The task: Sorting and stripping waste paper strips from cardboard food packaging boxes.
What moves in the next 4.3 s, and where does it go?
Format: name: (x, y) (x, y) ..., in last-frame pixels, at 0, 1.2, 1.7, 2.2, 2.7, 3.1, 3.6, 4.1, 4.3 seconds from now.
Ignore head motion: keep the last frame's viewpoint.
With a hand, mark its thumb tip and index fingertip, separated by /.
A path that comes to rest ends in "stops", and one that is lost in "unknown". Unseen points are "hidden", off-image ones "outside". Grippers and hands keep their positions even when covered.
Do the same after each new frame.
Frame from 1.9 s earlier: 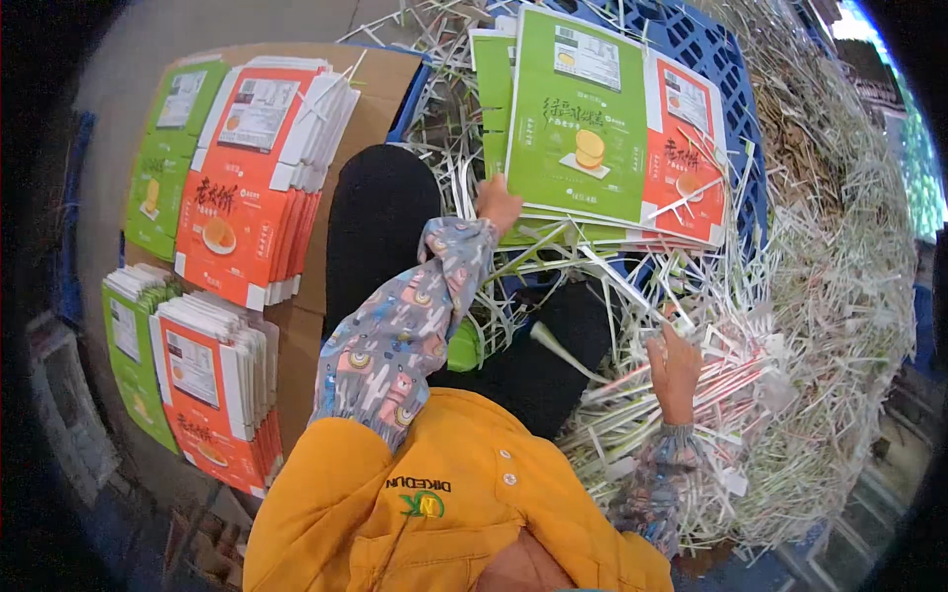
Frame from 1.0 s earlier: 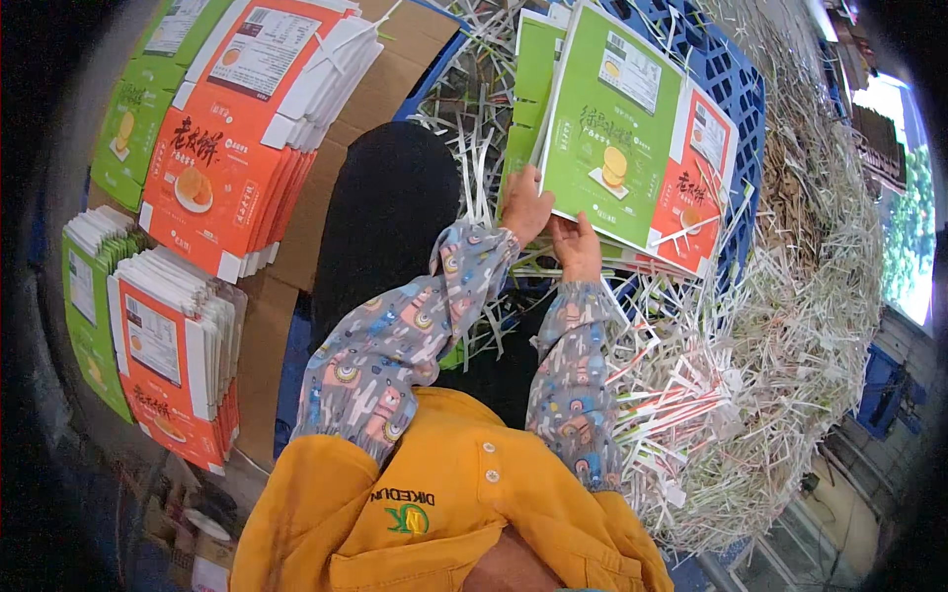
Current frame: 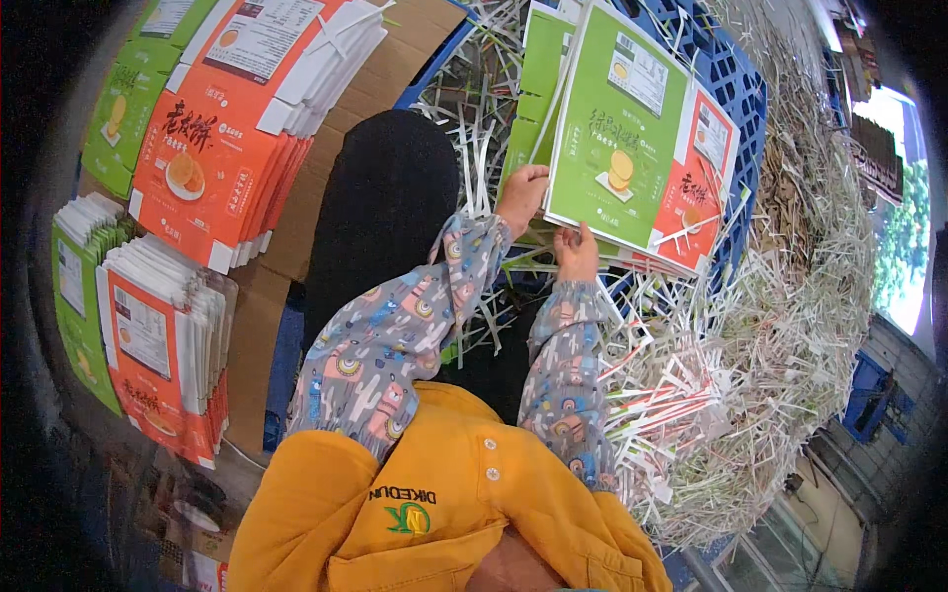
green cardboard box blanks: (618, 130) (641, 174) (579, 191) (577, 193) (563, 169) (557, 183) (587, 194) (593, 195) (592, 205)
orange cardboard box blanks: (698, 181) (717, 201) (685, 198) (684, 204) (678, 219) (676, 230) (686, 247) (688, 255) (687, 260)
bunch of waste paper strips: hidden hidden hidden hidden hidden hidden hidden (592, 353) (565, 364)
left hand: (545, 179)/(546, 175) (509, 122)/(513, 130) (529, 65)/(525, 45) (532, 76)/(522, 48) (518, 212)/(520, 207) (510, 241)/(508, 224) (529, 224)/(529, 209) (550, 226)/(549, 207) (552, 244)/(551, 222)
right hand: (579, 220)/(574, 220) (624, 291)/(619, 275) (573, 304)/(562, 289) (570, 297)/(563, 284) (536, 261)/(541, 247) (585, 286)/(572, 268) (603, 306)/(591, 303) (593, 338)/(588, 345) (604, 335)/(615, 332)

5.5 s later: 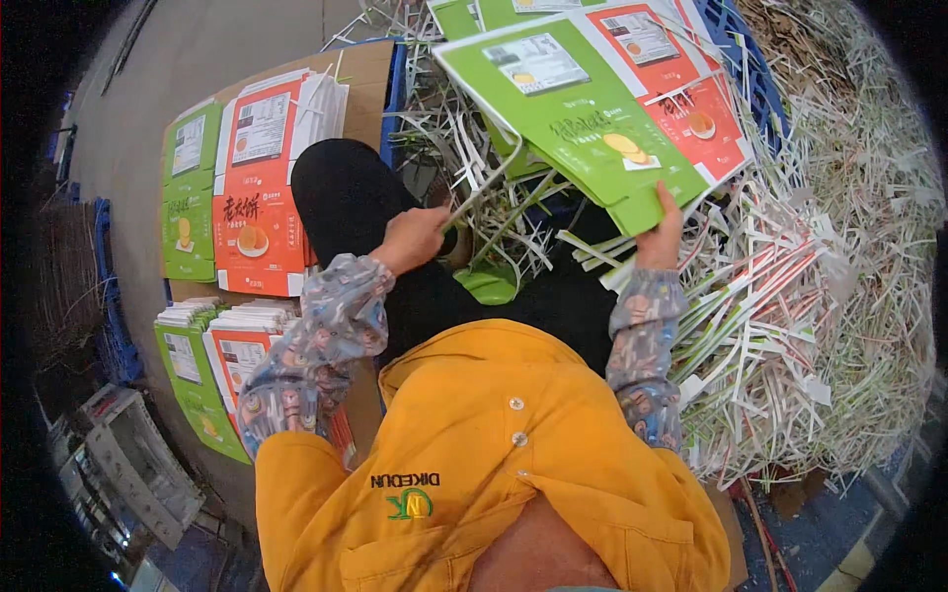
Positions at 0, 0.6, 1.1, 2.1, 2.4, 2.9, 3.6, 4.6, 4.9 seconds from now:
green cardboard box blanks: (575, 121) (576, 132) (578, 130) (620, 132) (607, 134) (621, 187) (518, 134) (528, 109) (459, 130)
orange cardboard box blanks: (674, 92) (669, 87) (667, 89) (681, 81) (668, 65) (684, 85) (664, 77) (690, 63) (643, 110)
bunch of waste paper strips: (604, 259) (604, 259) (604, 259) (604, 259) (604, 259) (604, 259) (604, 259) (625, 269) (596, 285)
left hand: (449, 233)/(454, 228) (514, 141)/(520, 148) (516, 160)/(513, 149) (403, 111)/(392, 109) (459, 73)/(472, 86) (448, 30)/(446, 47) (499, 176)/(505, 172) (498, 155)/(501, 146) (372, 155)/(389, 142)
right hand: (655, 180)/(646, 172) (646, 198)/(639, 190) (646, 199)/(639, 191) (719, 211)/(705, 200) (698, 220)/(684, 210) (709, 267)/(698, 259) (580, 219)/(564, 212) (664, 157)/(662, 157) (663, 215)/(671, 202)

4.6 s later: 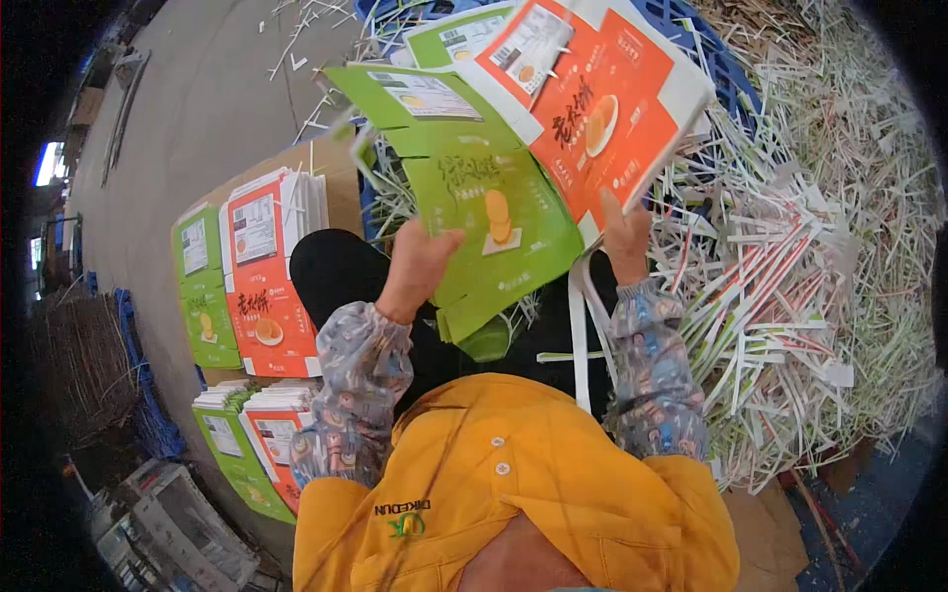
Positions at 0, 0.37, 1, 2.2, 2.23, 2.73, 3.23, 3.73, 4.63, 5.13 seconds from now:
green cardboard box blanks: (467, 181) (413, 213) (421, 196) (480, 168) (485, 167) (563, 182) (570, 156) (554, 159) (167, 284) (91, 375)
orange cardboard box blanks: (575, 104) (586, 147) (586, 136) (610, 112) stops
bunch of waste paper strips: (582, 318) (582, 325) (572, 351) (572, 351) (572, 351) (572, 351) (572, 351) (572, 351) hidden hidden
left hand: (447, 233)/(451, 222) (341, 255)/(358, 236) (356, 265)/(362, 243) (399, 221)/(405, 192) (409, 217)/(411, 194) (482, 216)/(474, 210) (520, 248)/(547, 261) (508, 239)/(520, 233) (193, 417)/(183, 372) (116, 412)/(110, 400)
right hand: (617, 186)/(619, 184) (644, 237)/(650, 221) (508, 142)/(505, 112) (594, 149)/(580, 143) (598, 156)/(586, 147) (634, 147)/(638, 126) (603, 130)/(636, 98) (578, 127)/(620, 87) (170, 244)/(176, 156) (388, 152)/(391, 142)

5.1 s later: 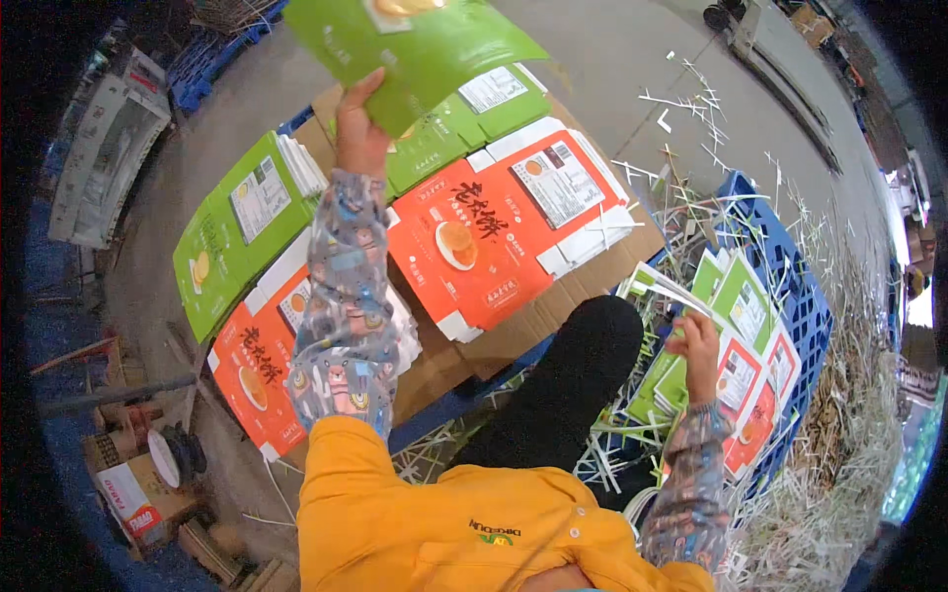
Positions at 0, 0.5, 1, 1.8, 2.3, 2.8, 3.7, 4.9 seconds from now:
green cardboard box blanks: (422, 37) (440, 122) stops
orange cardboard box blanks: (732, 397) (732, 397) (732, 397) (716, 415) (695, 419) (712, 418) (698, 424) (719, 454)
bunch of waste paper strips: hidden hidden hidden (620, 517) (577, 517) (582, 477) (567, 460) (603, 485)
left hand: (375, 75)/(379, 62) (378, 176)/(378, 169) (373, 183)/(346, 179) (651, 244)/(649, 239) (670, 411)/(667, 406) (671, 420)/(658, 419) (654, 430)/(654, 422) (678, 477)/(674, 471)
right hand: (689, 322)/(684, 315) (678, 396)/(679, 390) (665, 419)/(667, 413) (684, 459)/(687, 458) (684, 491)/(683, 509) (688, 489)/(695, 487) (700, 514)/(689, 512) (692, 516)/(679, 504)

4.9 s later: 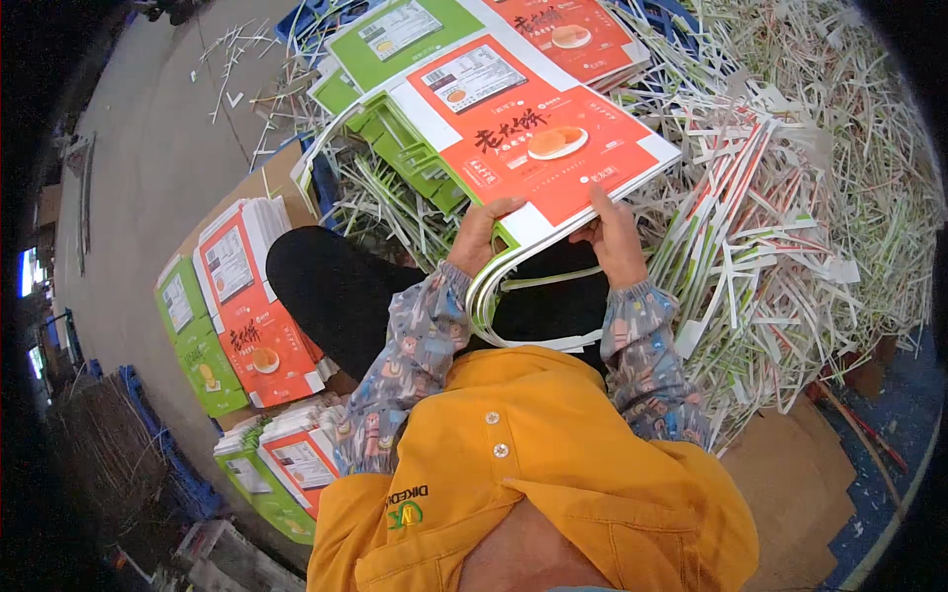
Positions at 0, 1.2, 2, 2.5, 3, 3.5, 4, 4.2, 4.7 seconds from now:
orange cardboard box blanks: (518, 126) (521, 121) (517, 98) (512, 116) (536, 116) (568, 101) (561, 126) (562, 126) (598, 124)
bunch of waste paper strips: (496, 289) (532, 275) (595, 266) (548, 298) (541, 291) (582, 306) (532, 300) (533, 306) (584, 321)
left hand: (520, 198)/(523, 190) (496, 187)/(505, 170) (505, 160)/(507, 147) (527, 174)/(530, 163) (496, 218)/(492, 233) (445, 258)/(430, 223) (480, 141)/(489, 163) (485, 154)/(481, 162) (396, 177)/(386, 165)
right hand: (600, 189)/(579, 194) (626, 233)/(615, 243) (655, 203)/(662, 198) (608, 167)/(584, 164) (617, 161)/(614, 155) (674, 151)/(667, 142) (638, 186)/(639, 172) (652, 187)/(651, 176) (704, 188)/(697, 177)

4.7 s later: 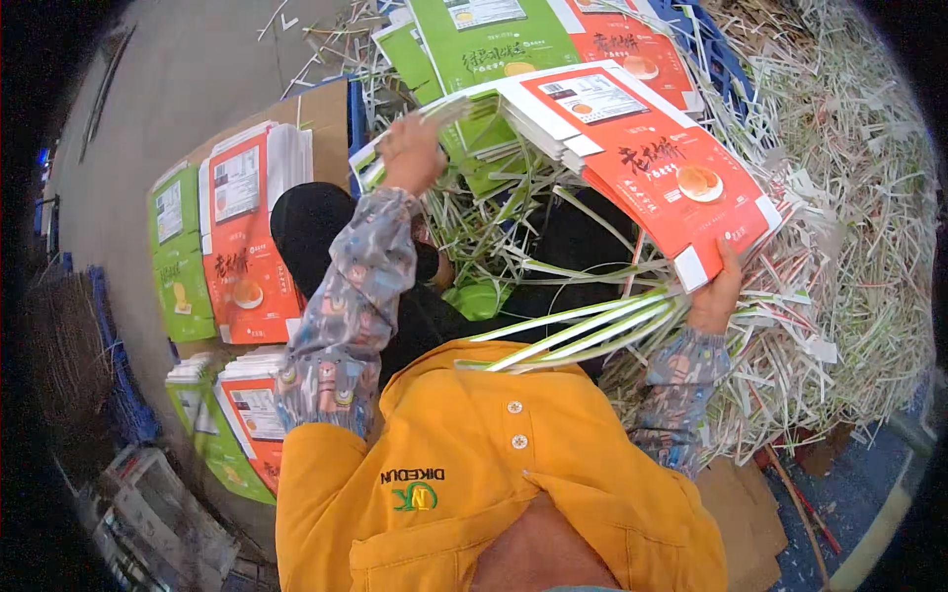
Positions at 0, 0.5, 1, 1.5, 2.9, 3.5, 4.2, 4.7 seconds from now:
orange cardboard box blanks: (649, 154) (670, 179) (661, 192) (646, 188) (541, 153) (549, 148) (502, 182) (428, 191)
bunch of waste paper strips: (585, 329) (581, 350) (568, 363) (581, 368) (568, 288) (585, 301) (709, 274) (713, 276)
left hand: (437, 143)/(431, 129) (504, 142)/(510, 145) (459, 93)/(459, 103) outside (506, 191)/(503, 178) (503, 192)/(498, 172) (409, 196)/(410, 158) (342, 224)/(338, 183)
right hand: (724, 238)/(719, 227) (763, 269)/(750, 246) (752, 311)/(754, 277) (738, 322)/(755, 289) (684, 201)/(673, 201) (674, 208)/(669, 202) (750, 165)/(743, 161) (825, 168)/(823, 155)

